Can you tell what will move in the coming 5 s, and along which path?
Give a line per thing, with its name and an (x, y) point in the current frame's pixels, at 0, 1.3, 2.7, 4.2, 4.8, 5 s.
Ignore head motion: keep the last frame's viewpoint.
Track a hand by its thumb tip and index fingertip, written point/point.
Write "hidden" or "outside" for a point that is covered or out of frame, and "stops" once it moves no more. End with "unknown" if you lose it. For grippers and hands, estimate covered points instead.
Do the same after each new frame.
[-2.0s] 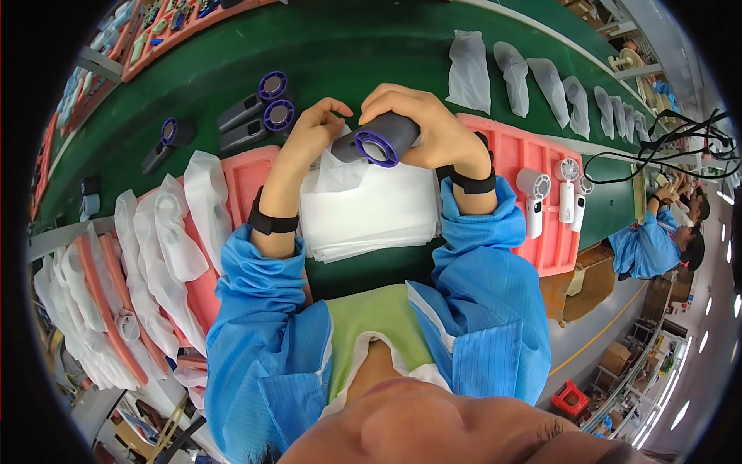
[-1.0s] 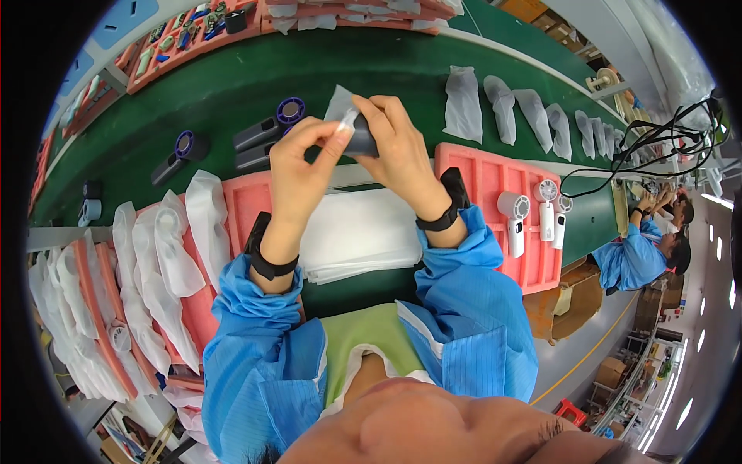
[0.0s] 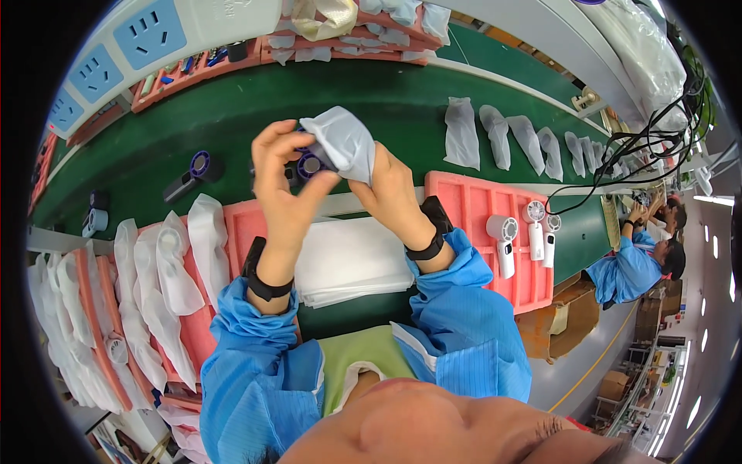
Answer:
dark gray handheld fan with purple ring: (339, 146) (468, 131) stops
dark gray handheld fan with purple ring: (299, 171) (337, 163) (406, 164) (400, 128) (429, 114) (459, 128)
dark gray handheld fan with purple ring: (279, 149) (279, 149) (279, 149) (279, 149) (279, 149) (384, 135)
translucent white sleeve bag: (343, 142) (468, 131) stops
translucent white sleeve bag: (351, 255) (351, 255) (369, 154) (387, 128) (428, 114) (459, 128)
left hand: (334, 168)/(306, 139) (401, 251)/(396, 230) (342, 154)/(346, 147) (349, 159)/(333, 157) (405, 231)/(399, 218) (408, 240)/(403, 224)
right hand: (346, 185)/(354, 153) (343, 178)/(349, 144) (371, 191)/(360, 139) (360, 175)/(371, 147) (411, 135)/(423, 118) (392, 137)/(402, 112)

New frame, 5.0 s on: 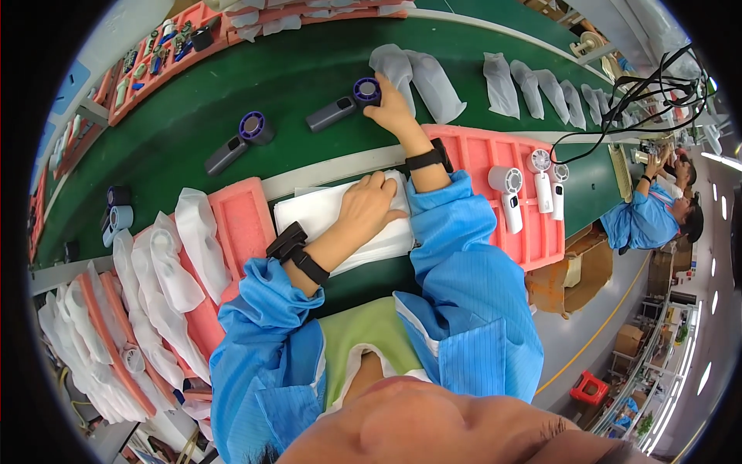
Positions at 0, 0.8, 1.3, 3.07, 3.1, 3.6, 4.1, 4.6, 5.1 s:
dark gray handheld fan with purple ring: (345, 104) (440, 136) (340, 143) (312, 152) (313, 150) (311, 137) (288, 119) (291, 131) (390, 70)
translucent white sleeve bag: (330, 217) (341, 190) (307, 121) (308, 119) (306, 118) (323, 134) (302, 111) (297, 130) (391, 70)
left hand: (399, 211)/(392, 195) (346, 154)/(344, 155) (280, 120)/(291, 123) (298, 134)/(302, 135) (307, 138)/(308, 135) (338, 151)/(325, 112) (294, 146)/(270, 121) (267, 130)/(255, 129) (398, 218)/(387, 202)
right hand: (370, 102)/(378, 74) (467, 155)/(471, 104) (356, 168)/(340, 121) (333, 167)/(317, 111) (333, 165)/(318, 109) (326, 158)/(340, 98) (333, 145)/(335, 117) (337, 161)/(342, 134) (374, 102)/(385, 73)

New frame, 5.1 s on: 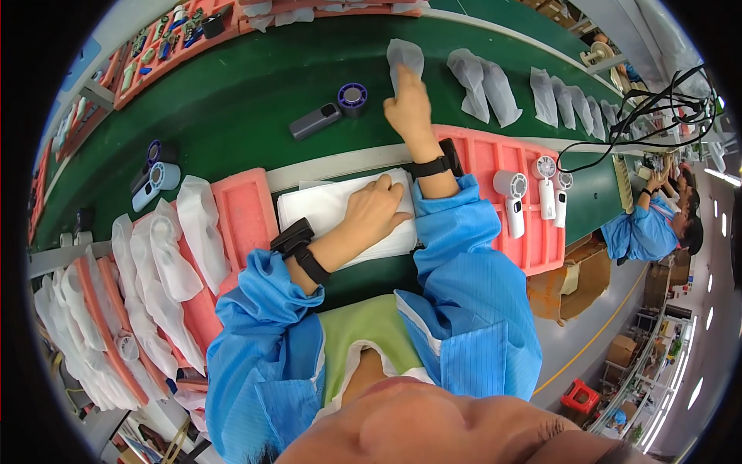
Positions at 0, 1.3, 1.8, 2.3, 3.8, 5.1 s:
dark gray handheld fan with purple ring: (406, 65) (458, 77) stops
dark gray handheld fan with purple ring: (330, 111) (412, 132) (341, 134) (368, 106) (377, 72) (420, 82)
dark gray handheld fan with purple ring: (154, 159) (154, 159) (154, 159) (154, 159) (154, 159) (245, 95)
translucent white sleeve bag: (406, 65) (458, 77) stops
translucent white sleeve bag: (330, 215) (369, 149) (323, 123) (366, 103) (378, 72) (420, 82)
translucent white sleeve bag: hidden (367, 223) (367, 223) (367, 223) (367, 223) (323, 234)
left hand: (405, 214)/(394, 197) (351, 135)/(351, 137) (302, 120)/(303, 114) (362, 144)/(351, 105) (375, 168)/(373, 161) (389, 217)/(385, 206)
right hand: (386, 96)/(399, 68) (417, 157)/(410, 105) (351, 152)/(334, 95) (352, 125)/(376, 77) (382, 100)/(392, 84) (296, 97)/(307, 38)

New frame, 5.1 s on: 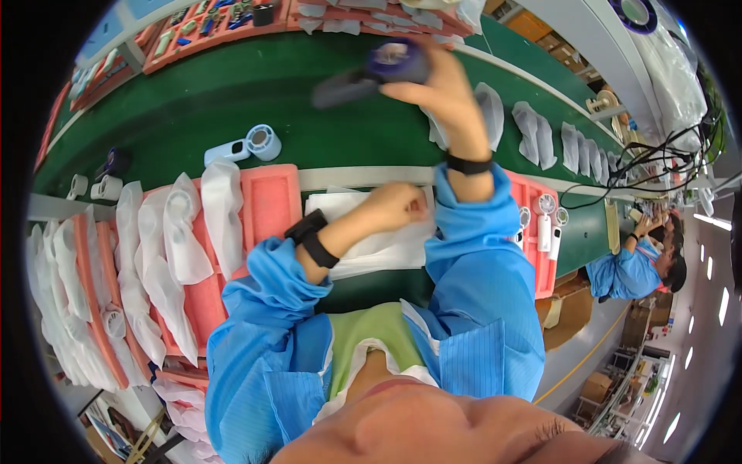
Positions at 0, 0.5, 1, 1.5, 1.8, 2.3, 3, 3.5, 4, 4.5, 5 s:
dark gray handheld fan with purple ring: (373, 73) (495, 141) (433, 126) (424, 119) (421, 121) (396, 97) (404, 88) (449, 97) stops
light blue handheld fan: (245, 147) (245, 147) (245, 147) (245, 147) (245, 147) (245, 147) (245, 147) (323, 136) (428, 124) (567, 125) (495, 122)
translucent white sleeve bag: (365, 226) (399, 179) (404, 114) (417, 115) (412, 118) (399, 95) (404, 88) (449, 97) stops
translucent white sleeve bag: hidden hidden (424, 213) (424, 213) (424, 213) (424, 213) (424, 213) (424, 213) (424, 213) (448, 177) (449, 106)
left hand: (422, 221)/(418, 212) (409, 160)/(403, 157) (379, 104)/(381, 97) (414, 148)/(427, 134) (407, 134)/(406, 90) (389, 121)/(373, 91) (406, 143)/(400, 138) (427, 237)/(426, 221) (432, 223)/(428, 212) (434, 174)/(427, 175) (392, 105)/(396, 107)
right hand: (383, 93)/(397, 44) (503, 164)/(506, 119) (418, 149)/(424, 105) (404, 135)/(422, 91) (401, 141)/(425, 101) (391, 145)/(400, 114) (412, 128)/(422, 109) (330, 159)/(332, 121) (397, 141)/(405, 111) (519, 151)/(517, 116) (418, 153)/(420, 102)

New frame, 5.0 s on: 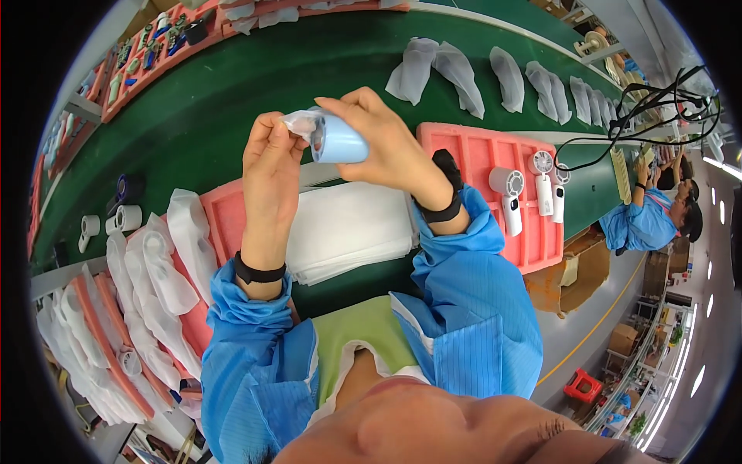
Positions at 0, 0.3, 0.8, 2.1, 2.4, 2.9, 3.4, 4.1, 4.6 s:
light blue handheld fan: (335, 138) (317, 123) (192, 201) (567, 96) (490, 112) (201, 434) (189, 391) outside (622, 315)
translucent white sleeve bag: (303, 123) (323, 116) (298, 145) (405, 71) (361, 106) (315, 179) (190, 387) (379, 344) (622, 316)
left hand: (286, 122)/(293, 122) (337, 152)/(339, 138) (329, 148)/(311, 107) (340, 106)/(323, 92) (264, 81)/(260, 75) (347, 150)/(323, 124) (260, 293)/(212, 232) (342, 309)/(313, 264) (500, 232)/(513, 211)
right hand: (344, 160)/(324, 103) (337, 147)/(331, 87) (319, 169)/(329, 102) (370, 115)/(387, 92) (360, 157)/(360, 133) (356, 226)/(359, 172) (284, 300)/(279, 261) (384, 334)/(370, 288) (600, 296)/(601, 291)

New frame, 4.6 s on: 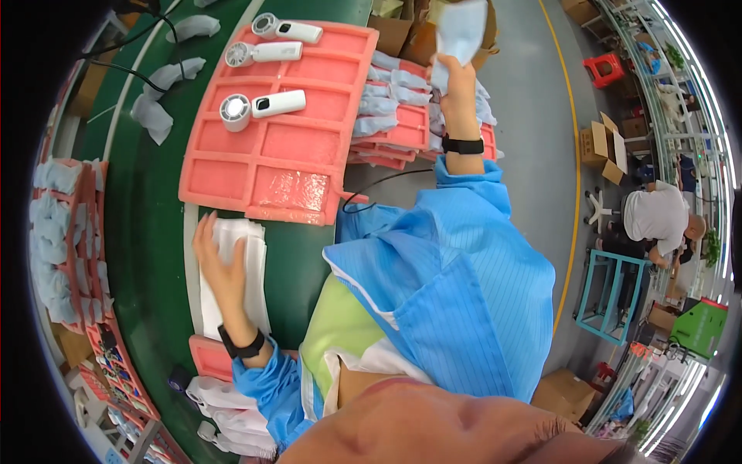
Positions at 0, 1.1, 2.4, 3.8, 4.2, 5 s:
light blue handheld fan: (459, 39) (407, 135) hidden hidden hidden hidden
white handheld fan: (261, 107) (261, 107) (185, 232) (175, 345) (162, 333) (159, 348)
translucent white sleeve bag: (459, 39) (407, 135) hidden hidden hidden hidden
translucent white sleeve bag: (235, 276) (235, 276) (245, 326) (168, 360) (161, 337) (158, 343)
left hand: (237, 240)/(220, 222) (317, 218)/(306, 199) (234, 302)/(228, 307) (163, 381)/(162, 375) (175, 355)/(161, 358) (160, 377)/(153, 380)
right hand: (428, 58)/(426, 51) (414, 137)/(416, 129) (169, 328)/(135, 320) (180, 356)/(155, 365) (169, 350)/(142, 351) (170, 338)/(155, 336)

